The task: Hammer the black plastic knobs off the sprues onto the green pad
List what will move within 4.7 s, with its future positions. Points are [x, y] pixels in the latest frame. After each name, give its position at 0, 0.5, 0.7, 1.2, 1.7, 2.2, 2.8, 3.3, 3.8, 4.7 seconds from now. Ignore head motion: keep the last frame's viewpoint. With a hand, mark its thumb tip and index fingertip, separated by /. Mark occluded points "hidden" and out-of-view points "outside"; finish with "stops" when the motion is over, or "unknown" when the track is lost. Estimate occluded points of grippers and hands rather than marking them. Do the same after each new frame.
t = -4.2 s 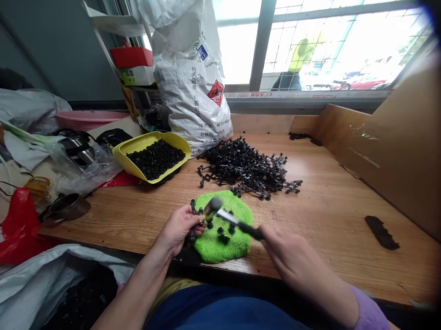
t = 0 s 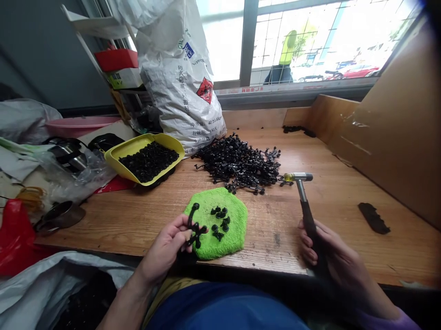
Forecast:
small mallet with black handle: [307, 216] [310, 216] [309, 216] [309, 215] [309, 216] [310, 216] [310, 216] [309, 217] [269, 232] [262, 233]
black plastic sprue: [194, 229] [194, 229] [194, 225] [196, 227] [199, 226] [198, 228] [207, 233] stops
left hand: [196, 231]/[198, 230] [194, 229]/[194, 230] [196, 225]/[192, 225] [197, 226]/[195, 223] [201, 224]/[197, 222] [200, 225]/[202, 221] [208, 223]/[203, 228] [209, 223]/[202, 229] [209, 222]/[203, 230] [209, 224]/[207, 229]
right hand: [315, 229]/[306, 229] [318, 230]/[308, 228] [318, 230]/[308, 229] [318, 229]/[307, 228] [318, 229]/[308, 229] [319, 229]/[309, 229] [318, 229]/[307, 228] [316, 229]/[306, 229] [287, 249]/[285, 255] [278, 249]/[281, 259]

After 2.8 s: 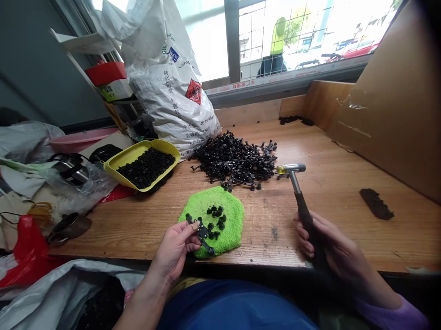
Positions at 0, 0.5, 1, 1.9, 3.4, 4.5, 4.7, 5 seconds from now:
small mallet with black handle: [303, 208] [302, 209] [262, 227] [256, 229] [254, 211] [306, 206] [307, 207] [310, 205]
right hand: [311, 221]/[301, 220] [309, 221]/[299, 221] [279, 243]/[279, 249] [271, 244]/[275, 253] [268, 228]/[274, 238] [313, 216]/[304, 223] [313, 216]/[305, 223] [317, 216]/[308, 221]

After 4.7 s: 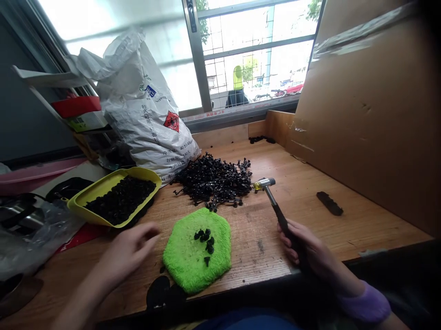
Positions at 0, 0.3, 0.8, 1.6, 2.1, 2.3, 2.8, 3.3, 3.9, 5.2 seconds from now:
black plastic sprue: hidden hidden [183, 196] [149, 232] [149, 232] [149, 232] [149, 232] [153, 228] [164, 240] [163, 237]
black plastic sprue: hidden hidden [205, 213] [234, 207] [257, 207] stops
left hand: [173, 232]/[179, 223] [215, 206]/[221, 193] [184, 202]/[184, 201] [210, 209]/[218, 202] [193, 240]/[201, 238] [185, 251]/[194, 249] [197, 234]/[202, 234] [155, 228]/[152, 233] [165, 245]/[167, 237] [165, 234]/[168, 229]

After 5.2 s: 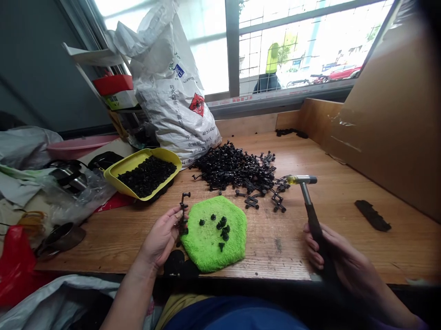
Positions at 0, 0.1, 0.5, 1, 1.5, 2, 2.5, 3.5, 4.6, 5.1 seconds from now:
small mallet with black handle: [312, 217] [312, 217] [311, 217] [309, 217] [244, 219] [234, 216] [227, 224] [258, 217] [250, 212] [256, 212]
black plastic sprue: [183, 214] [185, 217] [191, 219] [194, 217] [192, 219] [190, 219] [189, 218] [201, 218] [201, 219] [189, 224]
left hand: [186, 213]/[187, 208] [188, 216]/[189, 212] [195, 216]/[192, 212] [198, 215]/[194, 212] [199, 214]/[192, 214] [198, 214]/[189, 214] [196, 214]/[188, 214] [205, 215]/[206, 208] [206, 216]/[206, 210] [189, 222]/[192, 214]
right hand: [321, 232]/[312, 233] [322, 233]/[314, 235] [322, 231]/[314, 234] [317, 229]/[310, 235] [257, 232]/[256, 237] [245, 229]/[246, 234] [245, 230]/[247, 235] [268, 230]/[267, 235] [260, 223]/[264, 231] [272, 225]/[265, 225]

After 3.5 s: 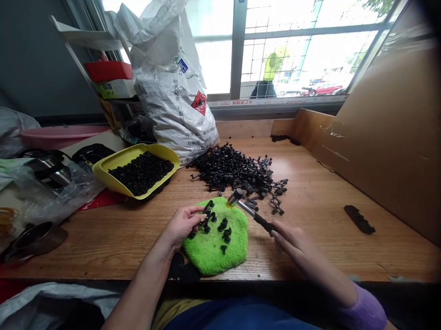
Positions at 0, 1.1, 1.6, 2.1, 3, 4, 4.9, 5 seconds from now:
small mallet with black handle: [260, 219] [254, 215] [260, 214] [287, 225] [290, 219] [321, 222] [325, 222] [326, 223]
black plastic sprue: [203, 219] [203, 220] [191, 226] [150, 248] hidden hidden hidden hidden
black plastic sprue: [252, 204] [252, 204] [252, 204] [252, 204] [252, 204] [252, 204] [205, 192] [190, 217]
left hand: [207, 216]/[207, 209] [208, 218]/[206, 211] [192, 224]/[193, 215] [148, 242]/[157, 232] unknown
right hand: [271, 233]/[269, 237] [265, 226]/[268, 234] [277, 227]/[268, 228] [302, 243]/[290, 230] [304, 233]/[295, 239] [326, 229]/[316, 234] [331, 233]/[324, 235] [331, 233]/[325, 236]

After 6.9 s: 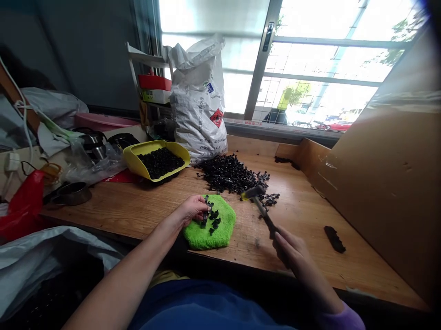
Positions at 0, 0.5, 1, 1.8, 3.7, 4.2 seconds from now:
small mallet with black handle: [269, 223] [243, 215] [245, 220] [251, 225] hidden [290, 224]
black plastic sprue: [206, 210] [206, 210] [207, 210] [209, 212] [64, 277] hidden
left hand: [211, 209]/[206, 204] [213, 208]/[204, 204] [212, 209]/[207, 205] [213, 210]/[215, 206] [69, 276]/[74, 270] unknown
right hand: [274, 233]/[272, 239] [251, 230]/[252, 236] [253, 231]/[255, 240] [259, 235]/[260, 245] unknown

